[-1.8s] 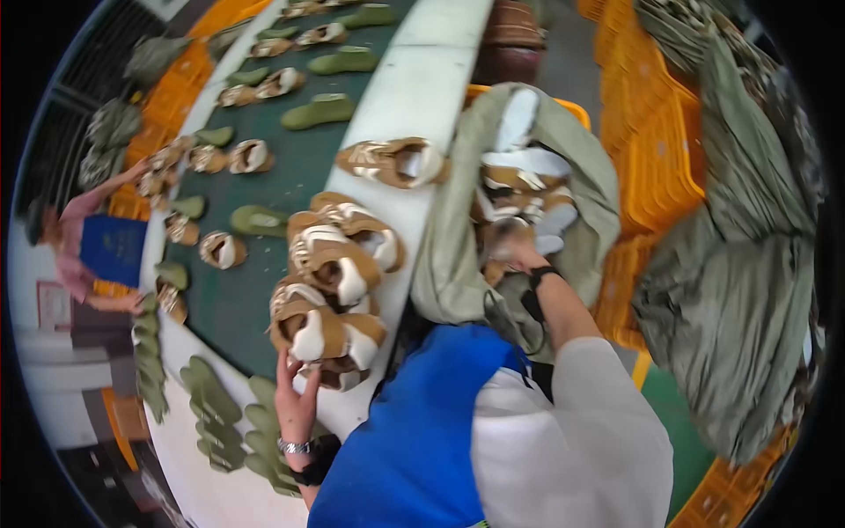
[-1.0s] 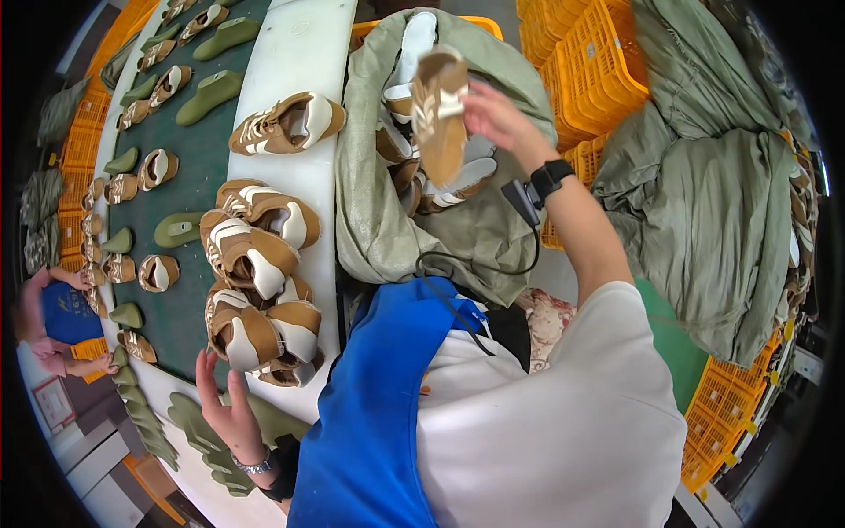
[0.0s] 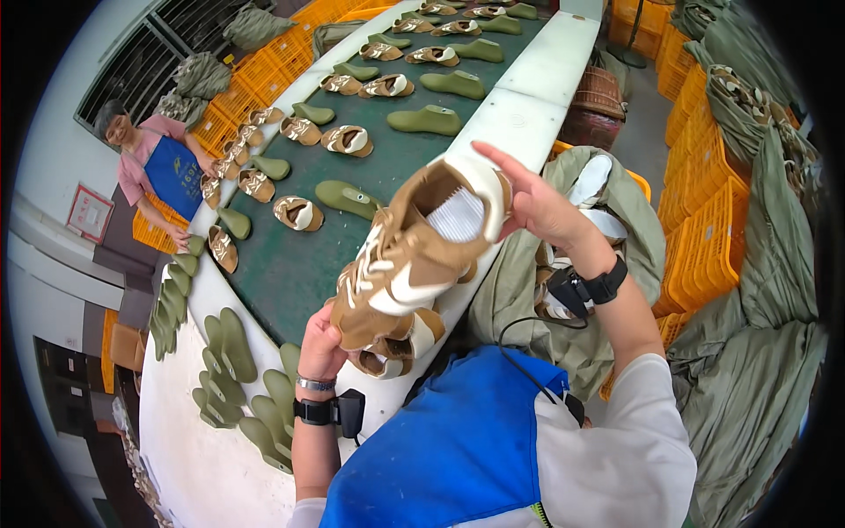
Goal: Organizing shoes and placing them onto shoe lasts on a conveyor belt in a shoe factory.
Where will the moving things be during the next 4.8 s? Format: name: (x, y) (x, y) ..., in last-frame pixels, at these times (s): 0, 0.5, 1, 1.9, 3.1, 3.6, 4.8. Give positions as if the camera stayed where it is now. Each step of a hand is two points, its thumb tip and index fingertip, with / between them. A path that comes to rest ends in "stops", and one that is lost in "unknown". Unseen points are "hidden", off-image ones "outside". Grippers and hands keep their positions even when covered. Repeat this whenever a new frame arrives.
brown and white shoe upper: (416, 251) (410, 288) (396, 296) (469, 216) stops
brown and white shoe upper: hidden hidden hidden (583, 288) (556, 248) (330, 259) (354, 269)
left hand: (332, 328)/(356, 300) (303, 291)/(294, 275) (354, 307)/(330, 273) (362, 333)/(359, 313) (470, 317)/(487, 265) (312, 338)/(319, 307) (360, 318)/(354, 295)
right hand: (518, 197)/(475, 149) (483, 335)/(447, 237) (449, 356)/(421, 322) (586, 288)/(587, 289) (623, 215)/(597, 211) (593, 301)/(602, 294) (415, 370)/(401, 360)

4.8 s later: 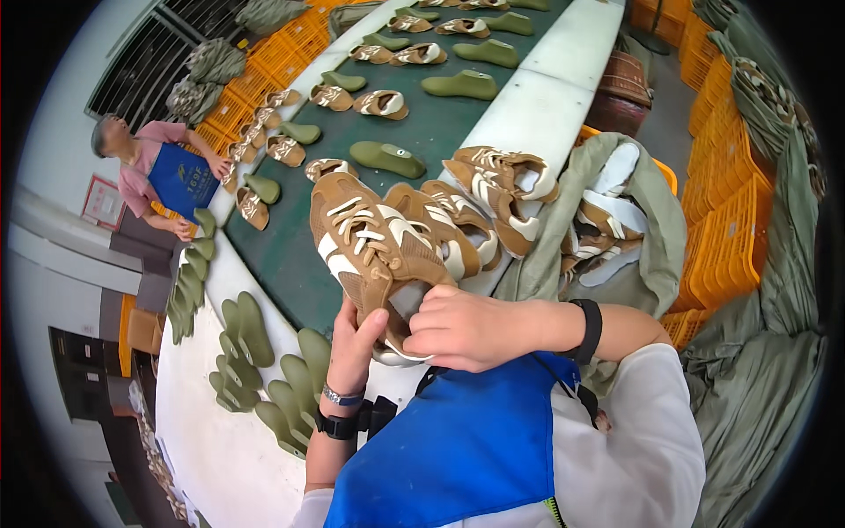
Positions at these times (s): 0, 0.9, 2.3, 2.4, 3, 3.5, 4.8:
brown and white shoe upper: (376, 257) (244, 268) (244, 268) (244, 268) hidden hidden hidden
brown and white shoe upper: hidden hidden (612, 296) (613, 294) (566, 307) (603, 249) (218, 284)
left hand: (382, 310)/(376, 283) (253, 309)/(254, 303) (338, 306)/(346, 286) (338, 307)/(346, 287) (344, 319)/(352, 305) (379, 324)/(388, 305) (248, 368)/(251, 358)
right hand: (437, 365)/(424, 355) (621, 298)/(624, 305) (649, 288)/(645, 284) (650, 284)/(646, 282) (563, 317)/(568, 316) (662, 282)/(656, 259) (363, 411)/(348, 395)

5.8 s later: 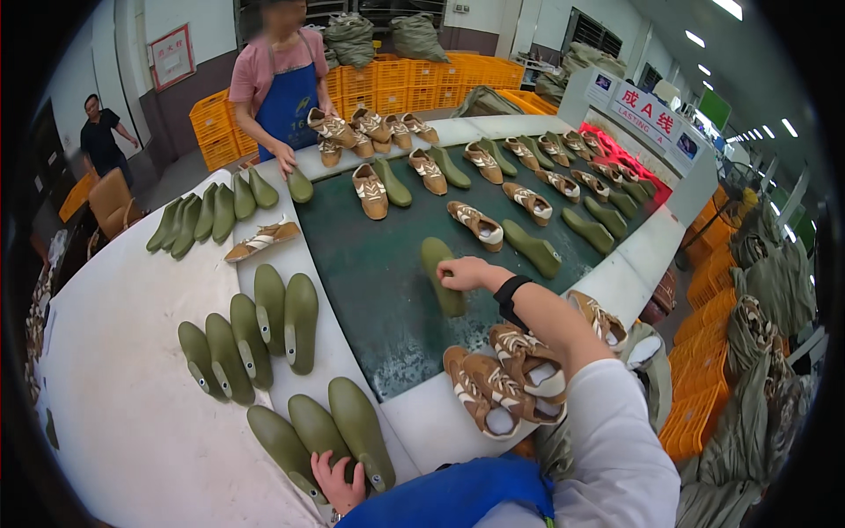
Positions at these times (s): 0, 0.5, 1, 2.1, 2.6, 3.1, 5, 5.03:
green shoe last: (442, 275) (484, 273) stops
left hand: (359, 468)/(347, 462) (352, 466)/(343, 460) (348, 457)/(339, 441) (608, 449)/(599, 467) (488, 479)/(478, 486) (478, 489)/(491, 489) (463, 490)/(462, 482) (463, 490)/(463, 482)
right hand: (451, 279)/(448, 278) (486, 291)/(477, 285) (724, 246)/(710, 228) (699, 195)/(693, 200) (513, 448)/(502, 439) (507, 437)/(504, 426) (373, 477)/(364, 457) (372, 479)/(366, 460)

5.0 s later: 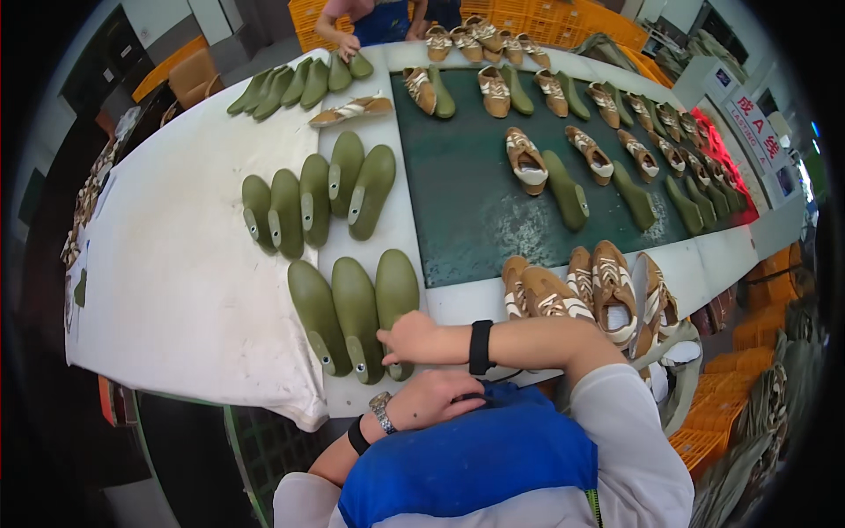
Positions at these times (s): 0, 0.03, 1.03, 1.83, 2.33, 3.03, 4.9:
green shoe last: (397, 306) (397, 306) (497, 203) stops
brown and white shoe upper: (554, 296) (554, 296) (554, 296) (571, 299) (535, 271) (455, 250) (483, 167)
left hand: (476, 403)/(479, 394) (477, 403)/(480, 394) (479, 385)/(486, 374) (497, 424)/(508, 416) (470, 321)/(480, 308) (402, 279)/(423, 276) outside
right hand: (392, 362)/(391, 340) (390, 364)/(392, 343) (512, 216)/(493, 205) (586, 344)/(589, 328) (596, 326)/(585, 284) (477, 305)/(474, 281) (790, 249)/(784, 214)

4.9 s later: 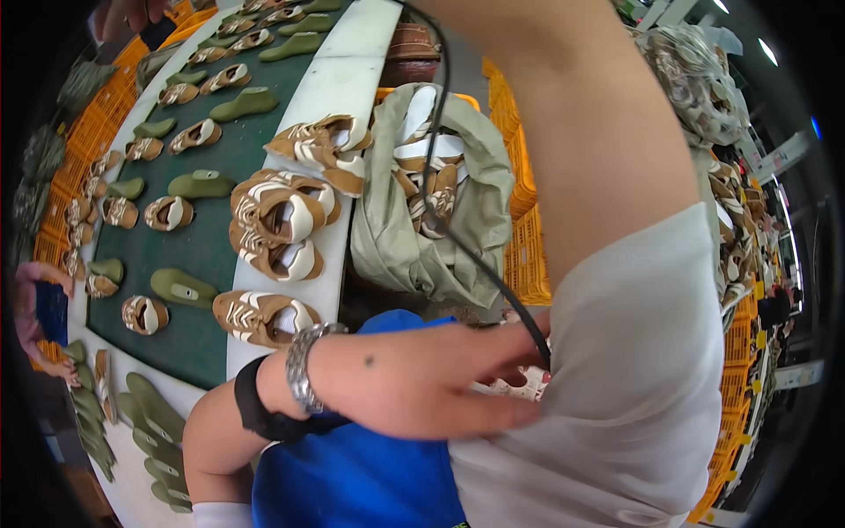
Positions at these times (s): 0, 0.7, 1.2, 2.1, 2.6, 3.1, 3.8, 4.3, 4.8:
left hand: (518, 400)/(530, 363) (451, 361)/(451, 361) (430, 429)/(414, 417) (518, 435)/(525, 423) (486, 404)/(480, 404) (467, 389)/(475, 379) (365, 457)/(368, 441) (340, 475)/(357, 460) (358, 489)/(360, 474)
right hand: (124, 37)/(121, 33) (141, 71)/(141, 66) (390, 111)/(394, 111) (513, 395)/(516, 385) (497, 383)/(502, 373) (476, 364)/(483, 354) (233, 425)/(223, 424) (267, 443)/(255, 437) (316, 338)/(306, 329)

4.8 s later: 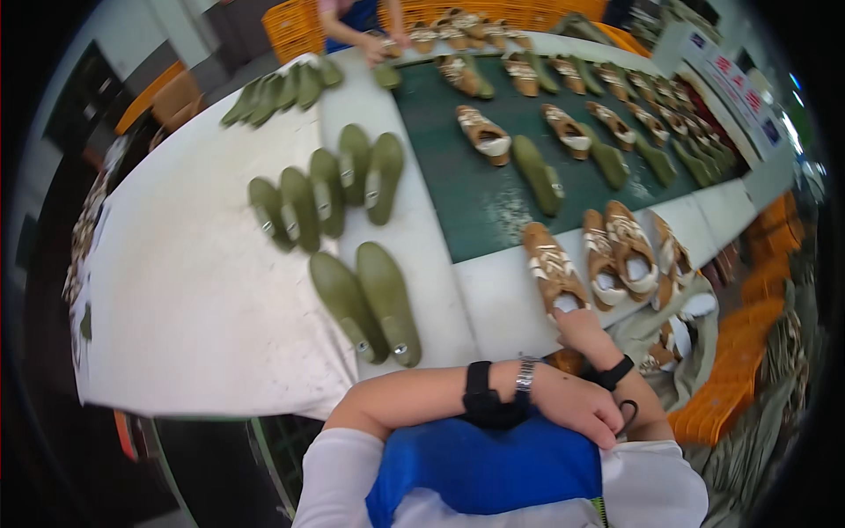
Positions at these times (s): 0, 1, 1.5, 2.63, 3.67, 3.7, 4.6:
green shoe last: (388, 302) (452, 240) (452, 204) (466, 201) stops
brown and white shoe upper: (556, 272) (556, 272) (556, 272) (552, 266) (532, 281) (531, 282) (524, 241)
left hand: (609, 450)/(589, 443) (597, 400)/(593, 408) (582, 397)/(583, 405) (647, 434)/(641, 437) (661, 409)/(659, 413) (663, 409)/(661, 413) (674, 397)/(663, 404)
right hand: (561, 333)/(561, 320) (475, 253)/(475, 253) (466, 249)/(459, 237) (545, 337)/(546, 325) (541, 344)/(541, 335) (541, 343)/(542, 334) (541, 325)/(542, 314)

